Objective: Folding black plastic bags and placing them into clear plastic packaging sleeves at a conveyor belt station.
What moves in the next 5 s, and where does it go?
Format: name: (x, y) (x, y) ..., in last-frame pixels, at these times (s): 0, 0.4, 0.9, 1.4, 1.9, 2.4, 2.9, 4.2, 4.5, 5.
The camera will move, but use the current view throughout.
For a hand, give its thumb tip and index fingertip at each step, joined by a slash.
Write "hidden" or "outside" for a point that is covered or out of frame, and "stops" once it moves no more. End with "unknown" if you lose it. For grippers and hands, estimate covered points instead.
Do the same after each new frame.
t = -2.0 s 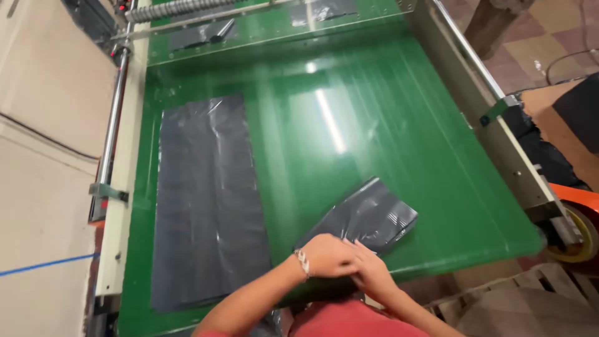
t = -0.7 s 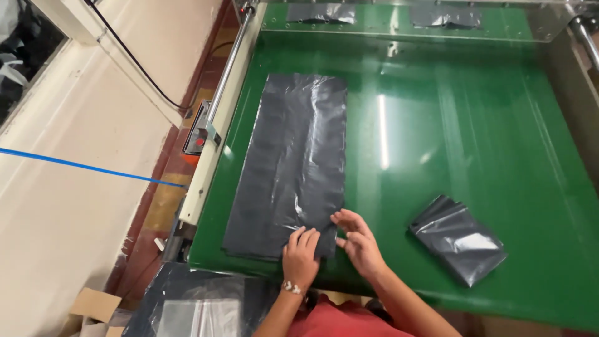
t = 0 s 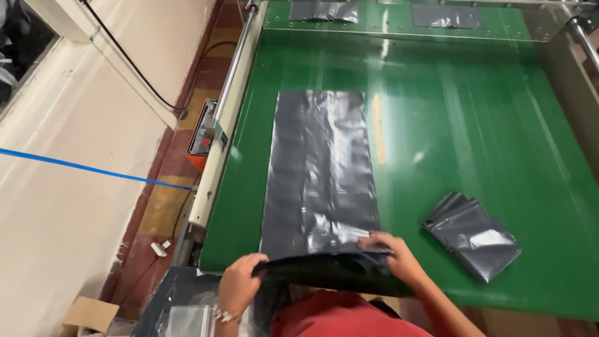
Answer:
stack of black plastic bags: (320, 187) (337, 185) (336, 169) (335, 169) (335, 170) (329, 188) (332, 190) (346, 222) (353, 224) (364, 227)
left hand: (265, 271)/(269, 260) (287, 170)/(282, 167) (296, 146)/(288, 145) (290, 139)/(284, 140) (335, 154)/(330, 153) (271, 154)/(293, 161) (345, 191)/(341, 170) (325, 214)/(315, 221) (334, 214)/(315, 207) (360, 212)/(354, 201)
right hand: (374, 254)/(363, 246) (394, 188)/(392, 186) (374, 136)/(376, 134) (368, 125)/(379, 111) (359, 132)/(361, 124) (375, 199)/(365, 191) (319, 184)/(322, 159) (363, 227)/(358, 226) (377, 230)/(376, 229) (484, 250)/(507, 220)

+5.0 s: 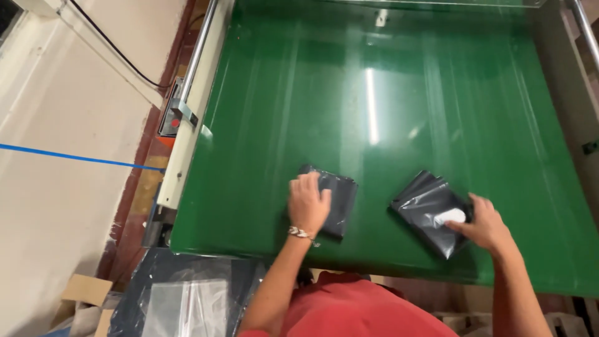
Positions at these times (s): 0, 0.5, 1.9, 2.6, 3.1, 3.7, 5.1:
folded black plastic bags: (433, 213) (437, 216) (324, 197) (320, 221) (314, 215) (315, 215) (233, 238)
clear plastic sleeve: hidden hidden hidden hidden (176, 322) (172, 325) outside
left hand: (324, 188)/(317, 177) (425, 201)/(410, 188) (309, 177)/(291, 175) (311, 209)/(288, 196) (203, 319)/(206, 314) (199, 316)/(202, 316) outside
right hand: (445, 223)/(472, 194) (453, 233)/(469, 206) (332, 188)/(325, 167) (318, 212)/(308, 188) (321, 201)/(323, 198) (323, 201)/(324, 195) outside

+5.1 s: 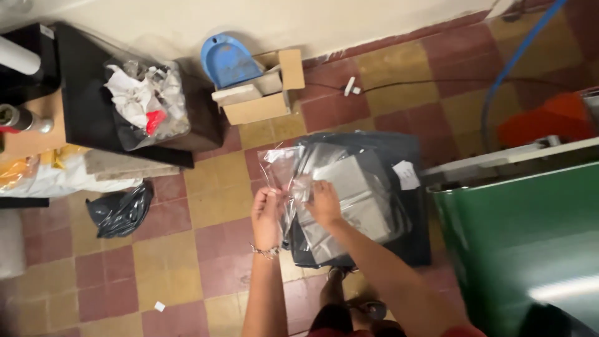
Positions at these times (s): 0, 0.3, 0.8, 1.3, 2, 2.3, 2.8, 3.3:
clear plastic sleeve: (285, 183) (299, 193) (319, 202) (321, 208) (328, 194) (324, 201) stops
left hand: (272, 192)/(275, 193) (287, 208)/(289, 210) (337, 222)/(342, 225) (306, 214)/(314, 205) (303, 195)/(289, 185) (298, 180)/(290, 182) (300, 174)/(286, 168) (306, 167)/(297, 171)
right hand: (305, 204)/(312, 185) (292, 198)/(303, 183) (299, 190)/(311, 175) (326, 189)/(327, 183) (339, 174)/(336, 180) (333, 190)/(334, 192) (337, 193)/(335, 194) (340, 197)/(336, 195)

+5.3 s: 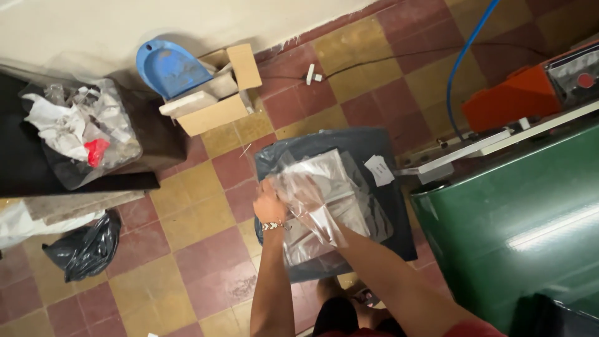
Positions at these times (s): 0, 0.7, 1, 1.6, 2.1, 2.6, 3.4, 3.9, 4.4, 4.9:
folded black plastic bags: (557, 317) (557, 317) (557, 317) outside outside outside outside outside outside outside
clear plastic sleeve: (307, 208) (450, 312) (592, 334) (584, 306) (563, 285) outside outside outside outside outside
left hand: (276, 191)/(270, 188) (430, 226)/(429, 214) (577, 254)/(580, 250) (546, 295)/(571, 285) (500, 331)/(534, 319) outside outside outside outside outside
right hand: (296, 184)/(295, 192) (548, 267)/(463, 246) outside outside outside outside outside outside outside outside

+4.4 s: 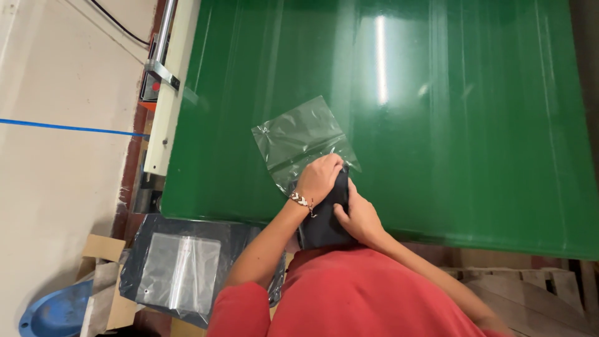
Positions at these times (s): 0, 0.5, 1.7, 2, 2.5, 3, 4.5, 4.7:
folded black plastic bags: (327, 212) (332, 206) (338, 207) (340, 205) (337, 204) (260, 152) (340, 174) (333, 170)
clear plastic sleeve: (304, 148) (303, 147) (335, 155) (335, 157) (331, 186) (278, 157) (345, 178) (339, 174)
left hand: (341, 167)/(340, 166) (311, 200)/(294, 189) (306, 184)/(302, 188) (304, 190)/(306, 195) (299, 214)/(296, 229) (259, 217)/(266, 227) (172, 223)/(174, 221) (162, 237)/(165, 236)
right hand: (335, 206)/(347, 178) (359, 171)/(361, 170) (370, 185)/(369, 188) (372, 185)/(373, 189) (379, 198)/(383, 202) (354, 141)/(353, 145) (376, 170)/(381, 166) (379, 159)/(384, 160)

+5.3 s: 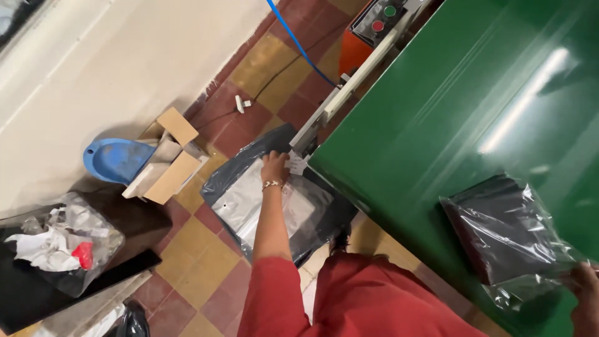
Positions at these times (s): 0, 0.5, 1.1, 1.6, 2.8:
folded black plastic bags: (504, 231) (493, 233) (509, 229) (528, 242) (527, 221)
clear plastic sleeve: (510, 241) (502, 246) (521, 239) (538, 250) (538, 233)
small white paper label: hidden hidden (281, 185) (565, 327) hidden
left hand: (288, 170)/(289, 158) (286, 163)/(291, 157) (285, 189)/(281, 187) (544, 331)/(544, 301) (593, 285)/(583, 269)
right hand: (575, 292)/(570, 259) (594, 272)/(597, 274) (530, 269)/(550, 261) (564, 336)/(567, 336) (514, 260)/(505, 253)

